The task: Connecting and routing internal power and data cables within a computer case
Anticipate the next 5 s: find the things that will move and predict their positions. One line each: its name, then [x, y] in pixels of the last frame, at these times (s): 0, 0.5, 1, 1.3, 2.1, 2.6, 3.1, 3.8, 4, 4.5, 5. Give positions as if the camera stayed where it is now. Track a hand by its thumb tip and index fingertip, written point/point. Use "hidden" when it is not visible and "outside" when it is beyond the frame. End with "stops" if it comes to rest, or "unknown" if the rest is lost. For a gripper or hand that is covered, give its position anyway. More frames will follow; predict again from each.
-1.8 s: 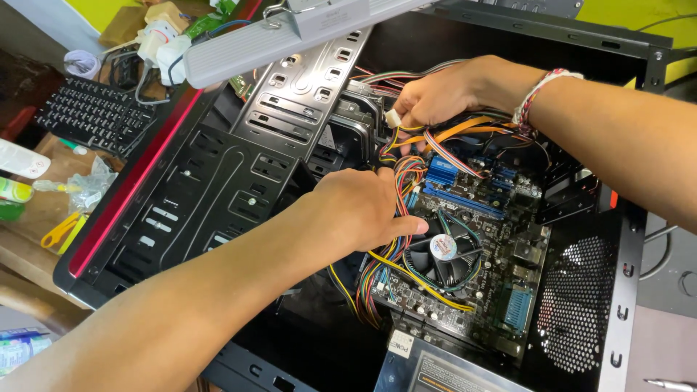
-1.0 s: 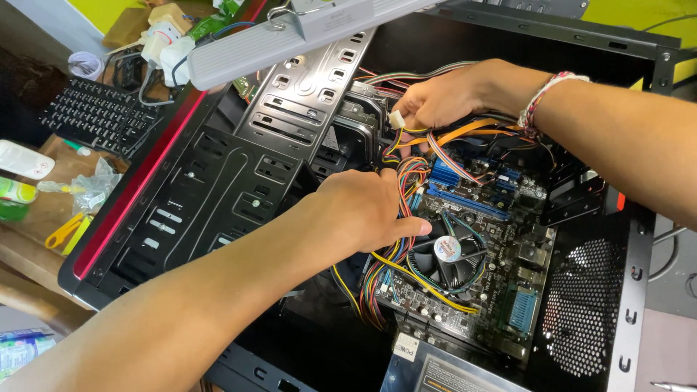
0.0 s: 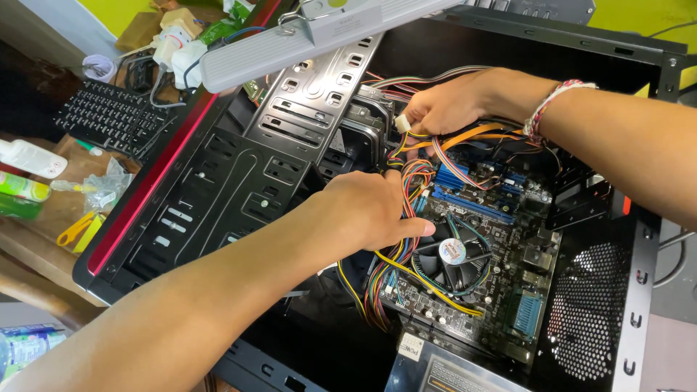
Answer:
left hand: [436, 226]/[383, 195] [426, 226]/[382, 189] [434, 226]/[381, 195] [434, 227]/[382, 195] [434, 226]/[381, 196] [432, 226]/[380, 195] [427, 225]/[376, 193] [422, 217]/[377, 184] [423, 219]/[377, 184] [421, 218]/[375, 185] [418, 217]/[373, 183]
right hand: [421, 134]/[425, 151] [408, 135]/[408, 159] [416, 132]/[421, 148] [414, 132]/[417, 148] [410, 134]/[419, 151] [407, 135]/[410, 156] [413, 131]/[434, 143] [417, 125]/[416, 143] [412, 125]/[412, 142] [408, 135]/[414, 146] [409, 131]/[418, 141]

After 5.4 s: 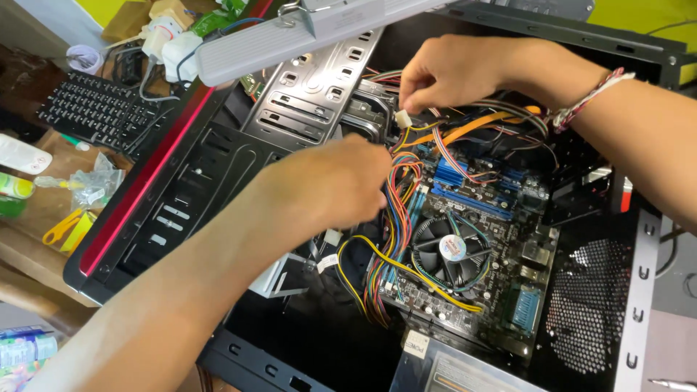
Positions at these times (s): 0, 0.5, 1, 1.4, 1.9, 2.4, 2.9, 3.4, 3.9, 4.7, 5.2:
power cable with black SATA connector: [370, 191] [378, 187] [375, 170] [369, 158] [366, 158] [377, 153] [387, 147] [385, 146] [374, 157] [404, 167] [404, 159]
left hand: [378, 200]/[363, 192] [353, 165]/[388, 182] [338, 237]/[368, 234] [339, 243]/[352, 229] [344, 241]/[358, 228] [342, 237]/[368, 226] [378, 161]/[373, 143] [347, 137]/[380, 142] [340, 140]/[367, 156] [343, 173]/[372, 163] [346, 161]/[375, 153]
right hand: [413, 107]/[409, 114] [405, 144]/[404, 114] [369, 169]/[407, 183] [393, 163]/[397, 170] [387, 171]/[395, 176] [389, 169]/[423, 166] [404, 164]/[390, 173] [402, 164]/[388, 167] [385, 171]/[388, 177] [411, 187]/[433, 184] [435, 200]/[402, 172]

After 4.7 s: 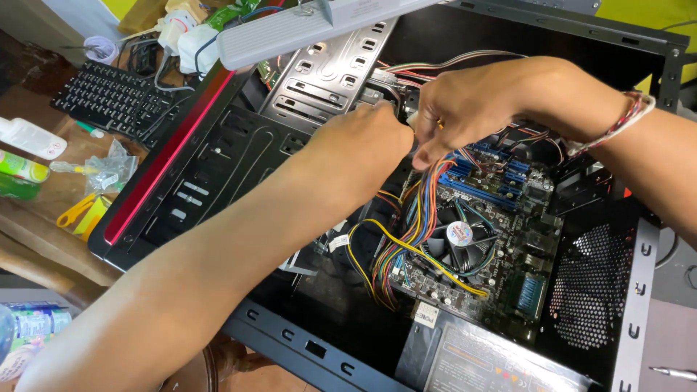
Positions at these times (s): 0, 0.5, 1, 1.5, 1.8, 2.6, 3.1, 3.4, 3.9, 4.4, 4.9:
power cable with black SATA connector: [414, 150] [414, 143] [421, 138] [436, 135] [419, 145] [408, 148] [410, 150] [407, 145] stops
left hand: [355, 156]/[383, 148] [359, 145]/[386, 138] [379, 161]/[377, 159] [414, 150]/[411, 146] [389, 145]/[399, 143] [403, 215]/[414, 154] [396, 206]/[414, 153] [391, 202]/[410, 158] [391, 207]/[413, 154] [396, 204]/[396, 179] [390, 200]/[407, 154]
right hand: [421, 170]/[442, 167] [443, 182]/[411, 157] [448, 169]/[434, 161] [432, 168]/[467, 161] [426, 148]/[436, 162] [425, 159]/[452, 154] [443, 158]/[457, 171] [437, 160]/[453, 171] [422, 161]/[451, 160] [436, 164]/[451, 168] [426, 154]/[453, 166]

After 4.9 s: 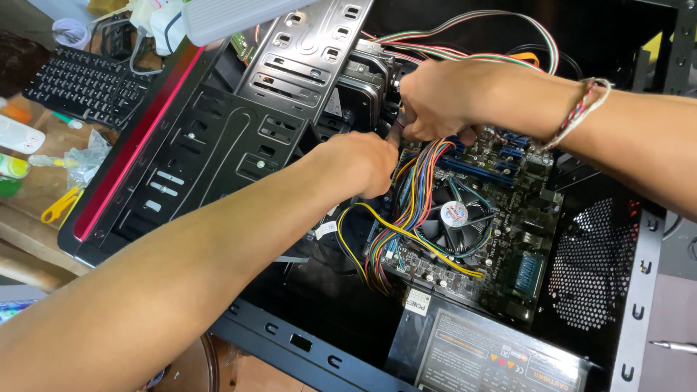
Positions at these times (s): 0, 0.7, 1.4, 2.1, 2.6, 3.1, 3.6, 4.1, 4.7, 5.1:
left hand: [379, 180]/[396, 131] [372, 172]/[380, 159] [369, 157]/[388, 137] [369, 173]/[393, 130] [371, 153]/[367, 162] [353, 149]/[351, 154] [369, 147]/[365, 167] [368, 146]/[375, 135] [361, 181]/[368, 167] [346, 177]/[366, 166]
right hand: [415, 129]/[444, 140] [403, 115]/[413, 106] [393, 117]/[417, 101] [399, 115]/[415, 100] [402, 107]/[412, 112] [395, 109]/[419, 107] [394, 119]/[411, 95] [395, 114]/[413, 103] [395, 125]/[423, 108] [384, 120]/[412, 120]

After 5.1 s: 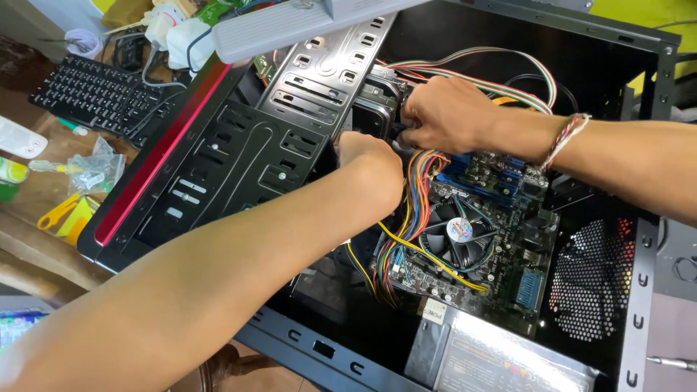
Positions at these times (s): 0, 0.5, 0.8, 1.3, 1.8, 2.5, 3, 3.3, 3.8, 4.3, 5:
power cable with white Molex connector: hidden [422, 115] [424, 99] [423, 104] [420, 111] [420, 114] [413, 109] [407, 108] [421, 98] stops
power cable with black SATA connector: [399, 142] [402, 139] [401, 139] [402, 140] [402, 139] [402, 137] [355, 206] [344, 203] [324, 196] stops
left hand: [361, 189]/[377, 180] [376, 192]/[383, 176] [379, 190]/[384, 178] [384, 190]/[386, 180] [385, 189]/[386, 182] [382, 179]/[391, 164] [352, 208]/[346, 215] [354, 194]/[352, 176] [297, 189]/[282, 190] [302, 191]/[280, 194] [311, 195]/[280, 187]
right hand: [397, 138]/[423, 138] [419, 102]/[418, 83] [420, 108]/[437, 113] [415, 109]/[430, 111] [425, 117]/[440, 107] [416, 118]/[423, 111] [413, 107]/[420, 101] [409, 97]/[430, 97] [311, 224]/[339, 218] [317, 213]/[346, 208] [317, 205]/[338, 205]

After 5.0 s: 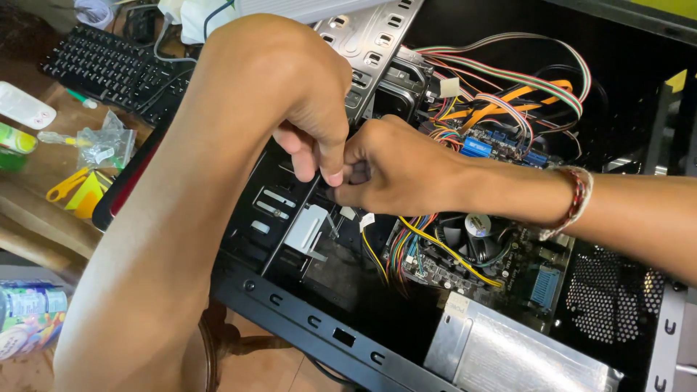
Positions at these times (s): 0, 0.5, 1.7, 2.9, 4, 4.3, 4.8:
power cable with white Molex connector: [450, 88] [450, 88] [439, 86] [479, 100] [462, 91] [465, 87] hidden
power cable with black SATA connector: [343, 187] [359, 194] [356, 189] stops
multicolored front-panel ribbon wires: [512, 35] [512, 35] [512, 35] [512, 35] [512, 35] [512, 35] [487, 42]
left hand: [336, 186]/[304, 176] [349, 184]/[310, 174] [431, 154]/[406, 156] [494, 139]/[452, 146] [451, 145]/[464, 140] [458, 131]/[463, 132] [473, 82]/[470, 95]
right hand: [338, 196]/[361, 197] [372, 186]/[403, 198] [490, 168]/[507, 168] [648, 246]/[688, 265] [623, 216]/[606, 218] [631, 172]/[598, 151] [550, 61]/[517, 67]

